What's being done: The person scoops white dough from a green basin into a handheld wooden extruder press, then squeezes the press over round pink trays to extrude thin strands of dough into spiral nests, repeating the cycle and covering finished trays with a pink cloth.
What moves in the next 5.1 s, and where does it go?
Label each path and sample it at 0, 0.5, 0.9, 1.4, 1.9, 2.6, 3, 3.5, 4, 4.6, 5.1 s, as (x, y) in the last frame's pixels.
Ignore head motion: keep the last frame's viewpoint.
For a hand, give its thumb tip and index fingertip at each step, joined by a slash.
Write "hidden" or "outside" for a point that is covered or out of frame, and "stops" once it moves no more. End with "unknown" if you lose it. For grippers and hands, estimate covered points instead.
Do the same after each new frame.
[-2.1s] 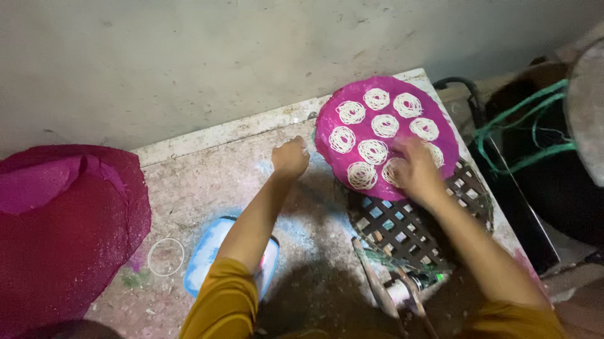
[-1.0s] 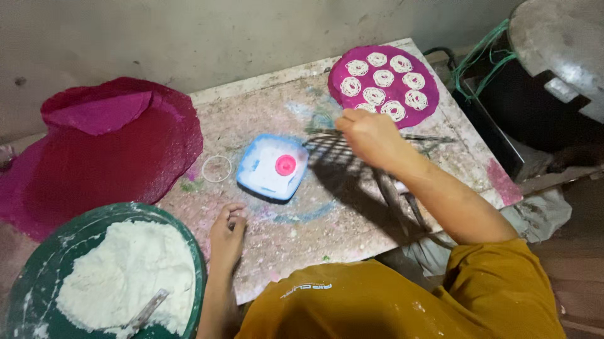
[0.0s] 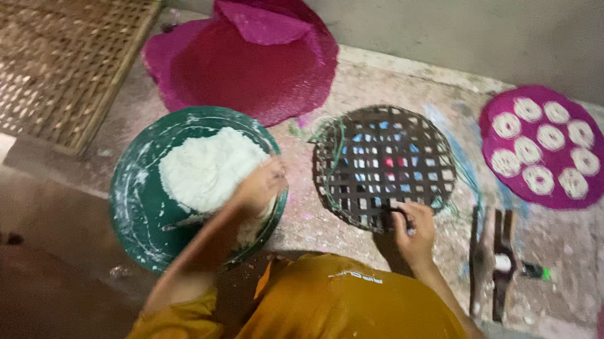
round dark woven lattice tray: (383, 168) (371, 227) stops
round dark pink mesh cloth: (241, 71) (242, 72) (242, 67) (373, 97) (380, 153) (391, 168) stops
wooden dough extruder press: (498, 264) (498, 264) (498, 264) (491, 255) (570, 286) (404, 192) (379, 179) (384, 176) (385, 165) (391, 158) (354, 149)
left hand: (287, 174)/(294, 153) (296, 104)/(288, 89) (271, 64)/(268, 64) (382, 135)/(387, 134) (388, 201)/(396, 195) (320, 133)/(359, 128) (310, 131)/(323, 143) (307, 131)/(322, 142) (346, 146)/(359, 154) (325, 147)/(328, 136) (281, 121)/(301, 129)
right hand: (397, 214)/(401, 204) (449, 221)/(448, 222) (470, 246)/(486, 246) (460, 280)/(517, 279) (518, 294)/(534, 290) (433, 209)/(424, 236) (403, 198)/(417, 223) (406, 194)/(419, 216) (407, 183)/(416, 193) (418, 171)/(413, 196) (375, 156)/(394, 179)

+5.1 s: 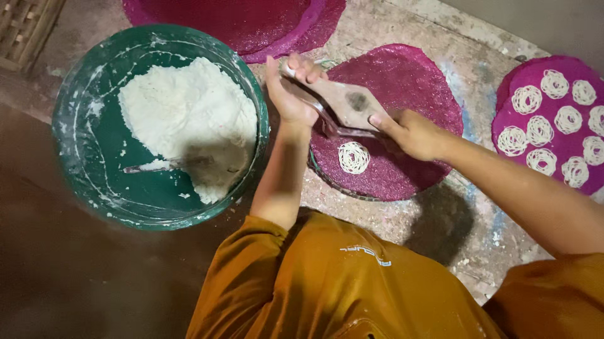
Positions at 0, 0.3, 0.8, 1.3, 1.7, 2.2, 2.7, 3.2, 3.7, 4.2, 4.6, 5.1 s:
wooden dough extruder press: (349, 105) (348, 93) (357, 82) (364, 69) (367, 83) (367, 62) (371, 49) (373, 33) (345, 51) (247, 247) (195, 163) (154, 111)
left hand: (269, 59)/(292, 73) (265, 44)/(289, 60) (273, 41)/(303, 36) (317, 104)/(319, 81) (300, 14)/(315, 18) (293, 13)/(304, 32) outside/(310, 11) (325, 37)/(348, 56) (347, 79)/(345, 65) (228, 249)/(253, 228) (137, 170)/(151, 146) (172, 140)/(169, 128)
right hand: (373, 116)/(388, 144) (374, 108)/(384, 121) (382, 97)/(393, 115) (386, 90)/(393, 101) (399, 88)/(395, 121) (387, 67)/(404, 83) (398, 58)/(408, 71) (398, 52)/(402, 70) (384, 101)/(388, 87) (275, 250)/(288, 228) (275, 166)/(274, 142) (176, 134)/(137, 88)

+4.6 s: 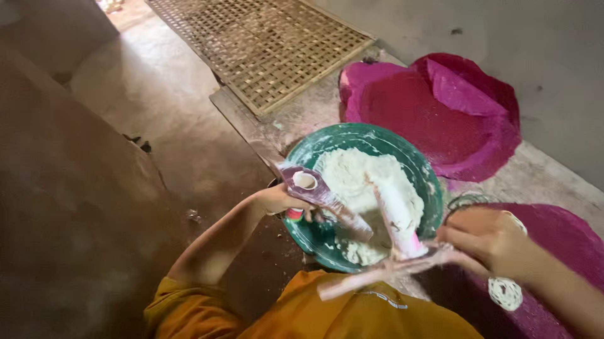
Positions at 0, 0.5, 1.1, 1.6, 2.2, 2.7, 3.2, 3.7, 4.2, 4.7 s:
wooden dough extruder press: (363, 226) (340, 175) (322, 177) (291, 192) (288, 190) (354, 209) (327, 188) (340, 198) (332, 190) (336, 180)
flat wooden dough spatula: hidden hidden hidden (325, 210) (396, 255) (387, 210) (353, 208) (350, 208) (344, 204) (350, 188)
left hand: (313, 210)/(327, 198) (341, 200)/(342, 190) (336, 187)/(316, 154) (308, 196)/(295, 182) (305, 192)/(288, 173) (361, 220)/(355, 188) (333, 214)/(328, 185) (357, 214)/(354, 182) (346, 204)/(343, 171) (351, 199)/(341, 162)
right hand: (441, 261)/(445, 241) (382, 200)/(384, 163) (349, 208)/(330, 191) (353, 223)/(350, 210) (435, 266)/(392, 248) (404, 216)/(402, 211) (404, 209)/(395, 202) (375, 219)/(371, 211) (368, 208)/(363, 200) (383, 198)/(370, 188)

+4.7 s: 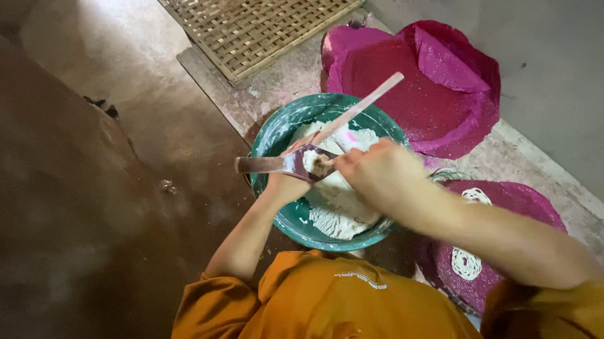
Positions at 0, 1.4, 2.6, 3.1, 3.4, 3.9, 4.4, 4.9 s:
round dark woven lattice tray: (453, 297) (453, 297) (407, 272) (399, 255) (449, 273) stops
round dark pink mesh cloth: (500, 217) (500, 217) (491, 242) (484, 241) (567, 252) stops
wooden dough extruder press: (313, 155) (377, 173) outside (569, 315) (499, 304) (497, 270) (499, 269) (502, 265)
flat wooden dough spatula: (326, 165) hidden (328, 215) stops
left hand: (328, 175)/(319, 136) (344, 222)/(359, 201) (412, 237)/(400, 203) (423, 192)/(428, 172) (480, 203)/(530, 213) (471, 184)/(478, 194) (468, 181)/(476, 192) (475, 197)/(486, 217)
right hand: (359, 176)/(346, 165) (430, 177)/(409, 126) outside outside/(532, 331) outside/(482, 338) (517, 306)/(486, 335) (523, 300)/(497, 328) (532, 296)/(510, 313)

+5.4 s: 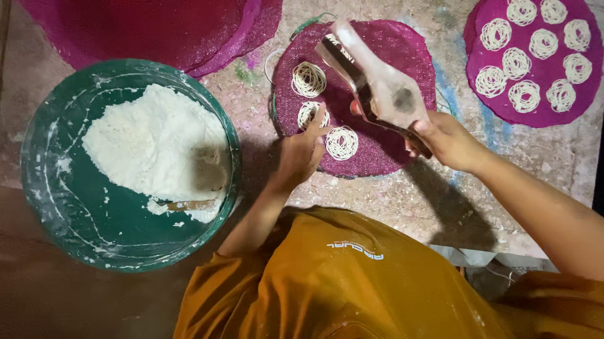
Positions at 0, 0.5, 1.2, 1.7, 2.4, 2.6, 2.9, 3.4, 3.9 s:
wooden dough extruder press: (390, 99) (373, 84) (365, 83) (369, 70) (399, 58) (392, 75) (383, 55) (384, 51) (397, 35)
left hand: (320, 131)/(317, 102) (272, 19)/(303, 32) (277, 25)/(300, 38) (329, 46)/(341, 54) (328, 65)/(330, 40) (304, 1)/(340, 0) outside/(322, 5) outside/(321, 2) (352, 2)/(371, 17)
right hand: (419, 122)/(409, 141) (405, 94)/(411, 129) (390, 94)/(404, 122) (395, 84)/(397, 93) (428, 74)/(423, 103) (423, 77)/(414, 119) (406, 68)/(406, 81) (408, 61)/(411, 85) (423, 45)/(436, 69)

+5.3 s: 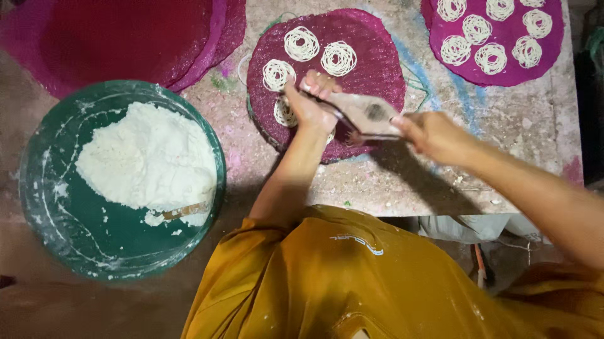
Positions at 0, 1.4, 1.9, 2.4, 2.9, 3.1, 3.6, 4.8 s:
wooden dough extruder press: (366, 116) (407, 74) (273, 225) (111, 252) (127, 196) (110, 199) (101, 207) (109, 229)
left hand: (291, 73)/(309, 87) (350, 99)/(347, 73) (322, 217)/(325, 218) (72, 261)/(91, 245) (156, 213)/(153, 208) (138, 211)/(135, 210) (125, 215)/(119, 208) (128, 219)/(85, 224)
right hand: (399, 123)/(401, 132) (435, 89)/(436, 110) (339, 215)/(351, 151) (250, 216)/(241, 192) (328, 101)/(320, 88) (388, 117)/(383, 108) (382, 115)/(383, 110) (221, 201)/(227, 195)

